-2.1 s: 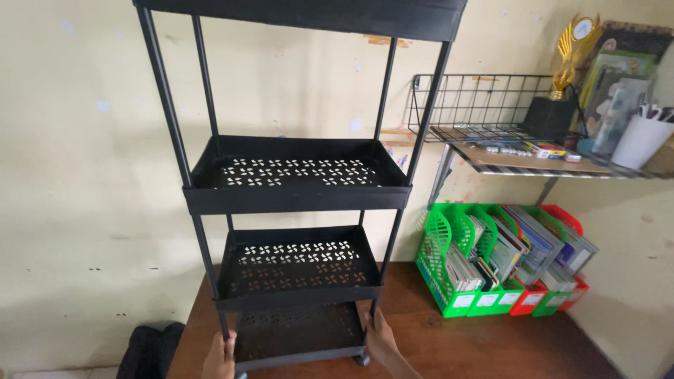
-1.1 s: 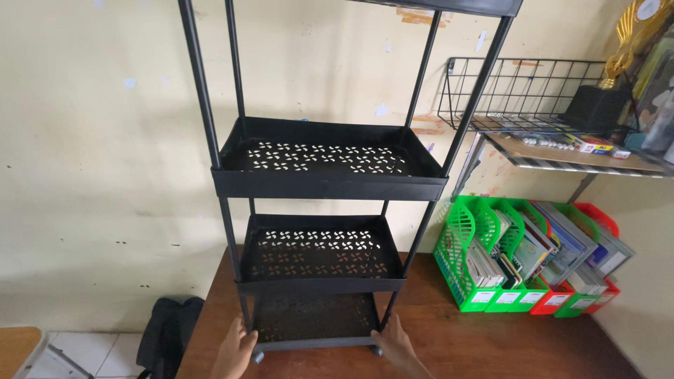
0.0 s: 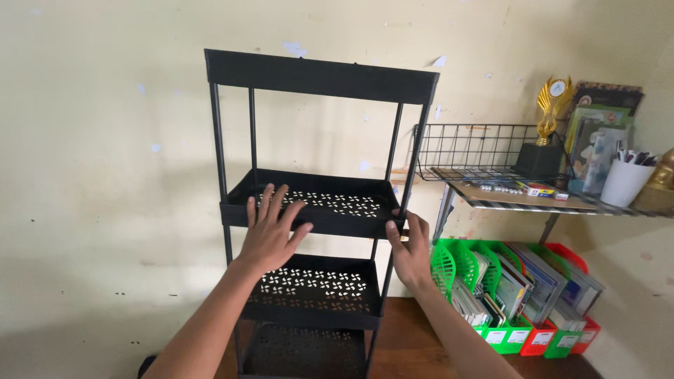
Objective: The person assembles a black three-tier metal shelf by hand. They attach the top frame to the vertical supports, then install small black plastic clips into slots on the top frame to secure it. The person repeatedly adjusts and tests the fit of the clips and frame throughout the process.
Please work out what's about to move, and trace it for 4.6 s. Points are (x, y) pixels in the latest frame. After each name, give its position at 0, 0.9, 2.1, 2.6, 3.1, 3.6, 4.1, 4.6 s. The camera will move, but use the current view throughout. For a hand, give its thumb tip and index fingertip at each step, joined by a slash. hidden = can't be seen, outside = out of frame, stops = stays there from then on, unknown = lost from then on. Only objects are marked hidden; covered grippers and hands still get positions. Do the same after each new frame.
black tiered shelf cart: (314, 216) (329, 221) (317, 206) (313, 201) (314, 198) (317, 198) (316, 203) (318, 203)
left hand: (306, 226)/(301, 204) (297, 218)/(290, 213) (251, 203)/(248, 185) (235, 194)/(232, 181) (249, 201)/(231, 185) (252, 201)/(235, 184) (252, 207)/(233, 190) (250, 210)/(233, 190)
right hand: (389, 222)/(396, 210) (366, 211)/(382, 192) (402, 202)/(419, 176) (390, 203)/(399, 186) (391, 205)/(398, 188) (387, 212)/(401, 189) (392, 214)/(403, 192) (401, 212)/(403, 195)

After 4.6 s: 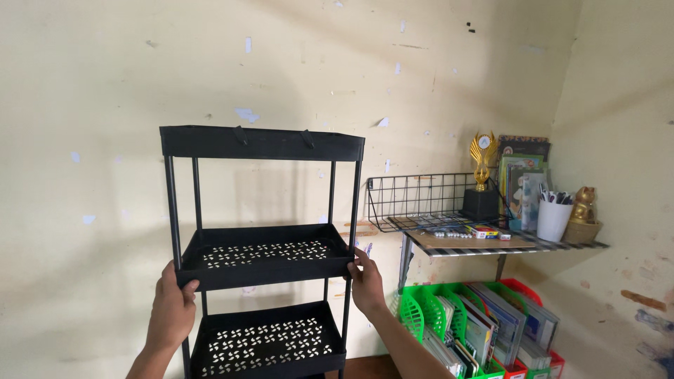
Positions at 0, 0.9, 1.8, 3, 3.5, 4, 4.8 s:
black tiered shelf cart: (268, 265) (270, 267) (259, 261) (264, 258) (260, 260) (263, 252) (264, 255)
left hand: (193, 281)/(174, 261) (190, 290)/(173, 266) (220, 161)/(198, 125) (249, 154)/(237, 126) (239, 161)/(232, 126) (231, 252)/(225, 242) (233, 270)/(224, 249)
right hand: (352, 265)/(353, 248) (353, 267)/(356, 252) (322, 150)/(322, 127) (302, 154)/(299, 130) (293, 159)/(300, 126) (290, 240)/(299, 222) (298, 269)/(303, 244)

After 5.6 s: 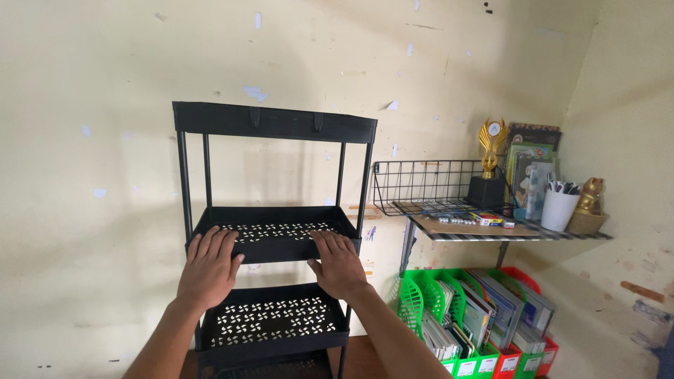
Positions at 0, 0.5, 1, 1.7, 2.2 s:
left hand: (240, 257)/(232, 232) (239, 259)/(231, 232) (237, 260)/(230, 231) (233, 264)/(228, 234) (233, 274)/(219, 251)

